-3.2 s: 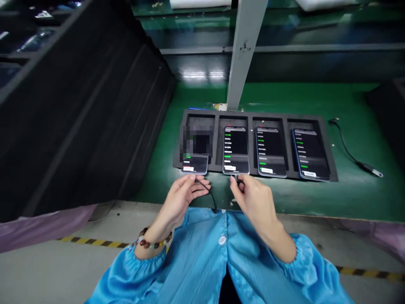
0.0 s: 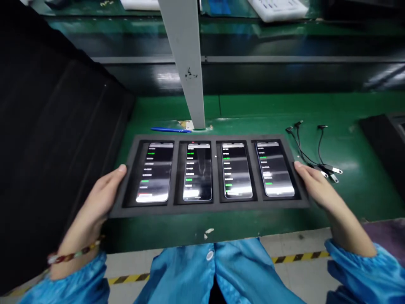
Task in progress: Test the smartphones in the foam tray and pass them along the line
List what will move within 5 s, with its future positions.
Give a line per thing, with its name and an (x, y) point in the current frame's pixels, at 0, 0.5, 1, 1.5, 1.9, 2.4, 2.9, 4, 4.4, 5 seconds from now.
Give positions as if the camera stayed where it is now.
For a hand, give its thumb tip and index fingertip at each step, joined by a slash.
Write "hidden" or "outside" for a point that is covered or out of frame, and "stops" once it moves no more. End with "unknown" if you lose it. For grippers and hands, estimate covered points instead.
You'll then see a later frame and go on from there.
right hand: (297, 161)/(288, 174) (268, 189)/(258, 176) (310, 180)/(291, 167) (286, 175)/(274, 163) (284, 174)/(274, 161) (285, 174)/(274, 163) (289, 178)/(273, 174) (246, 180)/(235, 167) (245, 186)/(230, 180) (246, 179)/(233, 170)

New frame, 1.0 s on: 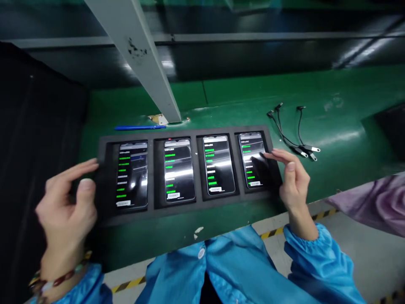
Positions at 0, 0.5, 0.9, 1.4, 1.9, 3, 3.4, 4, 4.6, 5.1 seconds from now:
right hand: (291, 165)/(273, 154) (269, 163)/(257, 151) (267, 161)/(257, 150) (268, 161)/(256, 152) (272, 165)/(256, 163) (230, 174)/(217, 162) (230, 181)/(213, 176) (230, 173)/(215, 165) (211, 180)/(213, 150) (225, 175)/(220, 164)

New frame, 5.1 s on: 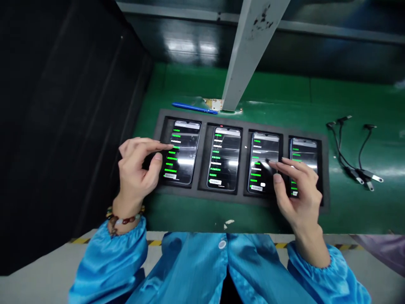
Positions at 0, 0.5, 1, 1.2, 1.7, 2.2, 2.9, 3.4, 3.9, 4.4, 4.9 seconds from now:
left hand: (161, 154)/(169, 148) (168, 157)/(174, 150) (162, 156)/(169, 145) (166, 158)/(174, 147) (172, 161)/(176, 143) (174, 148)/(179, 131) (160, 200)/(169, 189) (183, 200)/(196, 189) (187, 163)/(197, 150) (188, 143)/(195, 130) (174, 138)/(180, 128)
right hand: (275, 176)/(276, 164) (279, 178)/(270, 167) (252, 181)/(239, 168) (259, 181)/(246, 166) (280, 169)/(272, 153) (265, 152)/(256, 138) (269, 202)/(255, 189) (294, 204)/(281, 190) (286, 168)/(279, 149) (282, 150)/(272, 135) (279, 148)/(271, 132)

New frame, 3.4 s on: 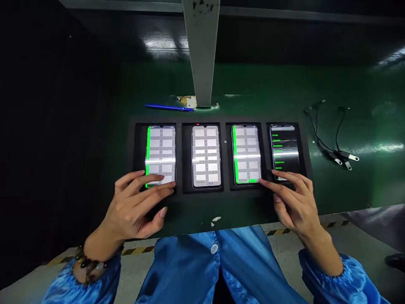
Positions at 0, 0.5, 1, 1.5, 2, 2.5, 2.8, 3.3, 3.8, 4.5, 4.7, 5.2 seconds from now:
left hand: (163, 205)/(175, 192) (163, 167)/(173, 151) (162, 146)/(169, 131) (146, 142)/(153, 131) (154, 158)/(165, 143) (147, 201)/(160, 191) (144, 207)/(155, 195) (159, 208)/(169, 195) (140, 197)/(149, 181) (144, 192)/(149, 178) (163, 192)/(168, 180) (160, 182)/(165, 169)
right hand: (276, 194)/(261, 182) (265, 159)/(256, 141) (259, 141)/(249, 127) (257, 140)/(247, 125) (255, 154)/(243, 138) (262, 192)/(247, 179) (263, 196)/(248, 183) (254, 196)/(241, 181) (260, 189)/(255, 170) (269, 188)/(259, 171) (254, 190)/(243, 171) (248, 178)/(238, 161)

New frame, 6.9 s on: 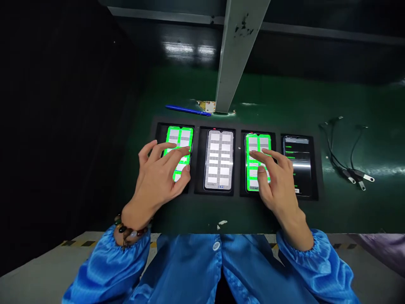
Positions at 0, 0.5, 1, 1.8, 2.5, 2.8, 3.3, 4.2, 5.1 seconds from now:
left hand: (183, 165)/(189, 154) (177, 159)/(184, 148) (178, 154)/(182, 142) (193, 145)/(202, 133) (177, 154)/(187, 144) (167, 146)/(177, 135) (166, 143)/(174, 134) stops
right hand: (265, 167)/(253, 154) (267, 163)/(257, 148) (269, 160)/(258, 145) (236, 149)/(222, 136) (221, 146)/(208, 135) (219, 160)/(205, 149) (228, 205)/(206, 189) (232, 148)/(222, 134) (228, 179)/(211, 162)

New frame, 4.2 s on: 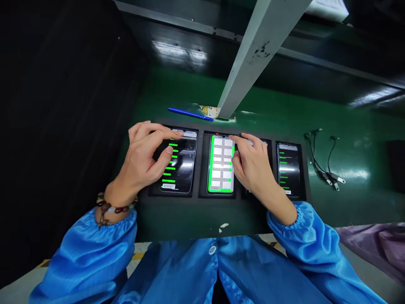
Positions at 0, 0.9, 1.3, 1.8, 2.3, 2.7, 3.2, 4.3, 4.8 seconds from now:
right hand: (236, 153)/(226, 139) (233, 182)/(217, 166) (236, 186)/(220, 171) (227, 164)/(212, 146) (236, 184)/(228, 165) (235, 220)/(225, 195) (220, 207)/(208, 186) (233, 182)/(225, 163) (242, 174)/(234, 157)

